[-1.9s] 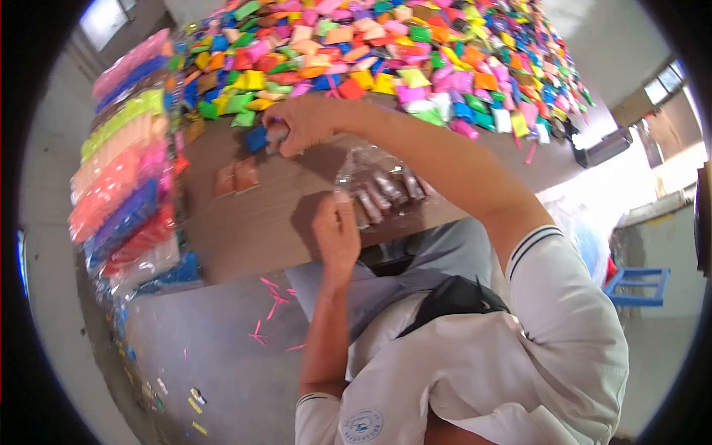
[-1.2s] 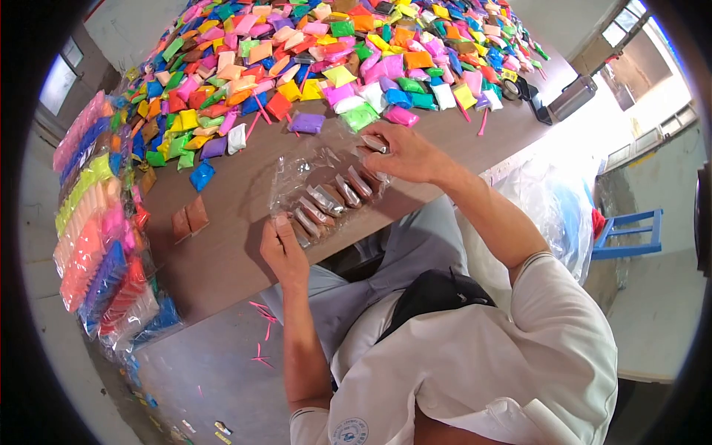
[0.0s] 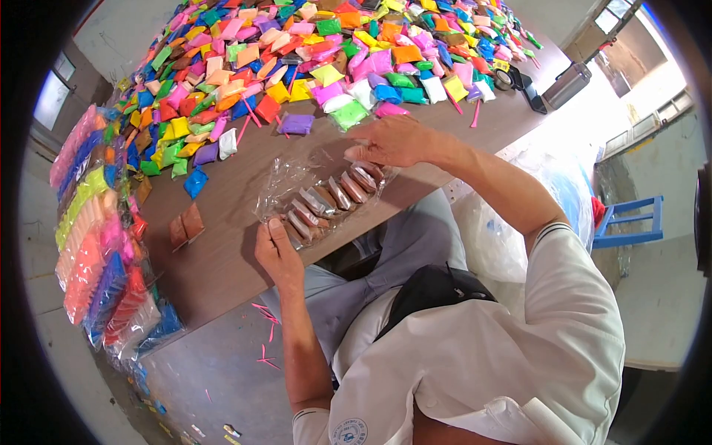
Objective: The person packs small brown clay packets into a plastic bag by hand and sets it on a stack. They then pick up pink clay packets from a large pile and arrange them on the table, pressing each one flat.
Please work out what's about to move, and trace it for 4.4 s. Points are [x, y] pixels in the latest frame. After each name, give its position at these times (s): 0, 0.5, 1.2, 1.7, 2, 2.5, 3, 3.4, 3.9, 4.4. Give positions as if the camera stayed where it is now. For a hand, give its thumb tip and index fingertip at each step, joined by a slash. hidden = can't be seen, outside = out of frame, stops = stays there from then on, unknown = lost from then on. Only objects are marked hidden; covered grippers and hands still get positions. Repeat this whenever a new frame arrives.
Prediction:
clear plastic bag of brown clay packets: [320, 191] [320, 192] [318, 204] [321, 175] [326, 183] [323, 191] [318, 188] [314, 190] [315, 192] [320, 221]
brown clay packet: [192, 221] [192, 221] [192, 221] [185, 222] [186, 226] [345, 148] [355, 172] [347, 186] [354, 186] hidden
right hand: [355, 152]/[360, 147] [362, 163]/[370, 163] [264, 189]/[256, 179] [203, 228]/[191, 221] [202, 231]/[196, 222] [351, 136]/[349, 115] [348, 174]/[349, 156] [343, 183]/[345, 175] [350, 175]/[352, 173] [235, 213]/[232, 205]

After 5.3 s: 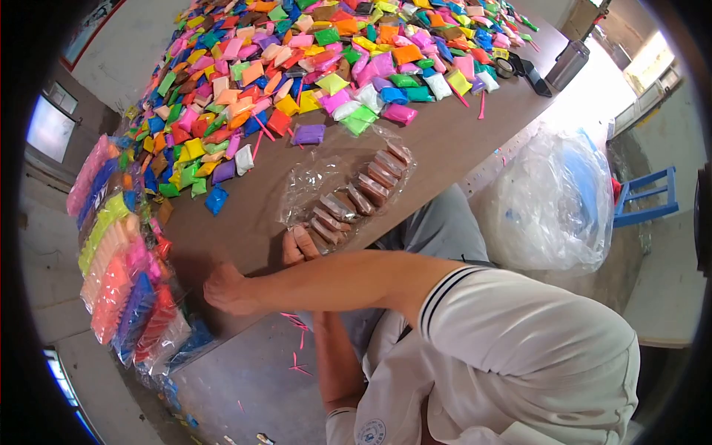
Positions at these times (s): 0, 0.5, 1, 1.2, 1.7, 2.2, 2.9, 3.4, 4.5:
clear plastic bag of brown clay packets: [345, 189] [337, 193] [334, 194] [335, 195] [334, 197] [334, 199] [331, 207] [334, 204] [342, 201]
brown clay packet: [280, 213] [368, 179] [362, 189] [367, 188] [367, 198] hidden hidden hidden hidden
left hand: [307, 240]/[308, 229] [298, 228]/[306, 225] stops
right hand: [218, 295]/[216, 290] [369, 178]/[372, 162] [355, 187]/[364, 176] [365, 178]/[370, 174] [365, 186]/[374, 181] [363, 192]/[370, 186] [359, 232]/[314, 203] [360, 240]/[321, 221] [383, 202]/[355, 179]

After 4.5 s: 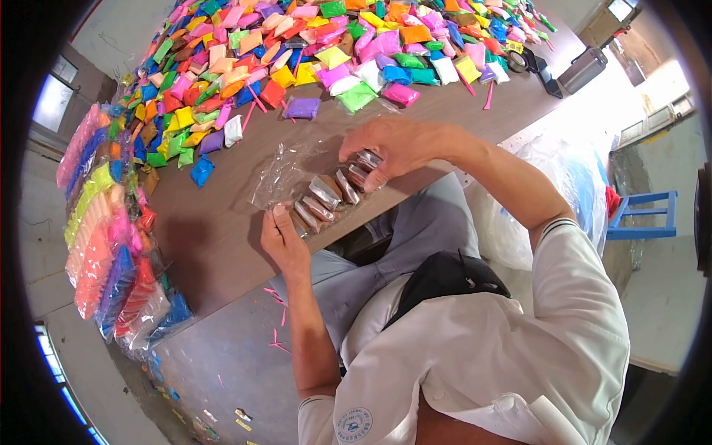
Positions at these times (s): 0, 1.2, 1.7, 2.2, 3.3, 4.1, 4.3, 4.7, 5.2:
clear plastic bag of brown clay packets: [329, 181] [337, 177] [338, 185] [337, 183] [335, 179] [338, 175] [342, 172] [351, 174] [359, 167]
left hand: [277, 208]/[287, 204] [278, 207]/[288, 205] [278, 208]/[288, 205] [278, 208]/[287, 204] [266, 191]/[273, 209] [264, 175]/[267, 177] [291, 169]/[283, 168] [315, 166]/[301, 175] [325, 152]/[313, 163]
right hand: [373, 186]/[346, 159] [371, 140]/[350, 118] [396, 174]/[374, 144] [396, 191]/[357, 151] [365, 188]/[351, 167] [344, 172]/[332, 161] [347, 171]/[330, 165] [344, 176]/[342, 178] [343, 177]/[341, 176]

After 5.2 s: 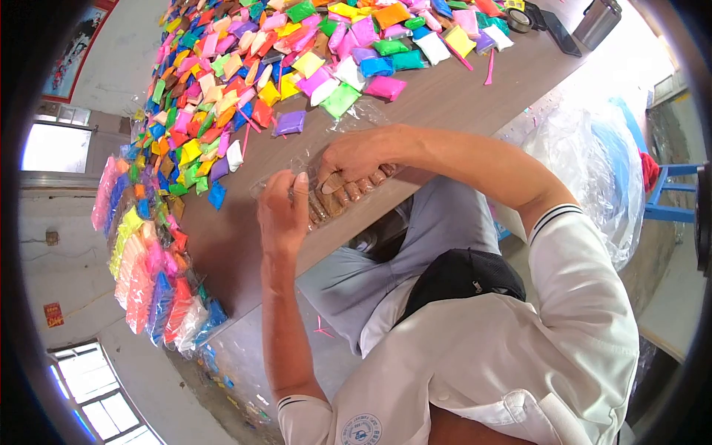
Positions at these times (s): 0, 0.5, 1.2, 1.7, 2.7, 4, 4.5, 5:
clear plastic bag of brown clay packets: [343, 180] [341, 174] [341, 176] [339, 180] [328, 180] [328, 194] [331, 196] [323, 209]
left hand: [301, 176]/[296, 186] [317, 184]/[313, 196] [317, 183]/[313, 194] [316, 184]/[313, 196] [315, 188]/[310, 199] [319, 192]/[315, 203] [322, 200]/[317, 199] [265, 235]/[261, 228]
right hand: [328, 193]/[331, 188] [338, 107]/[347, 101] [367, 128]/[369, 113] [364, 167]/[363, 140] [344, 163]/[351, 155] [315, 183]/[317, 176] [336, 190]/[327, 183] [338, 191]/[331, 184]

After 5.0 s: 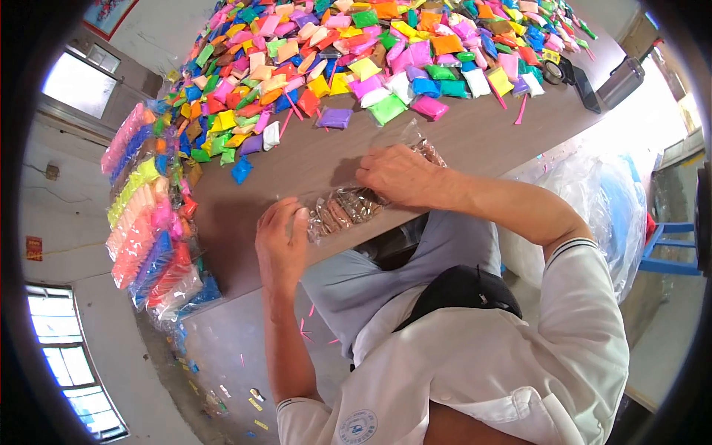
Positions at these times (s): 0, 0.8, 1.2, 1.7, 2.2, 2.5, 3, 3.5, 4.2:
clear plastic bag of brown clay packets: [362, 200] [361, 197] [364, 196] [375, 189] [375, 187] [372, 186] [369, 188] stops
left hand: [302, 211]/[296, 205] [294, 205]/[299, 226] [300, 218]/[306, 241] stops
right hand: [376, 188]/[372, 180] [377, 193]/[375, 187] [376, 192]/[375, 186] [428, 121]/[436, 132] [418, 104]/[428, 144] [407, 107]/[423, 143] [422, 135]/[424, 143] [425, 147]/[430, 149] [435, 175]/[426, 150]

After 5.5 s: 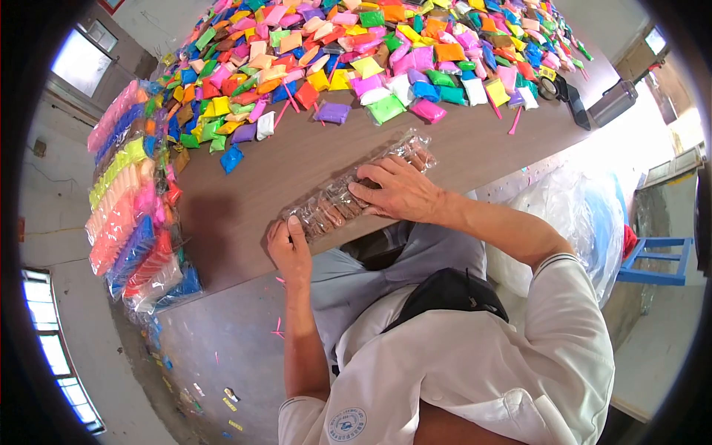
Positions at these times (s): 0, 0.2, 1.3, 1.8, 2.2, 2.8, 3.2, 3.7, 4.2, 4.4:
clear plastic bag of brown clay packets: [356, 189] [354, 188] [343, 177] [335, 175] [333, 177] [332, 171] [334, 170] [324, 142] [297, 144] [293, 153]
left hand: [294, 217]/[295, 232] [285, 218]/[296, 232] [275, 223]/[293, 235] [284, 223]/[297, 234] [285, 223]/[297, 235] [293, 220]/[295, 232] [295, 221]/[296, 231] [295, 222]/[294, 227] [286, 226]/[286, 238] [255, 214]/[273, 225]
right hand: [373, 214]/[356, 190] [371, 212]/[353, 190] [313, 172]/[304, 134] [317, 207]/[299, 154] [326, 203]/[302, 149] [336, 199]/[305, 160] [333, 190]/[304, 158] [312, 138]/[311, 131] [283, 140]/[291, 128] [277, 149]/[285, 138]

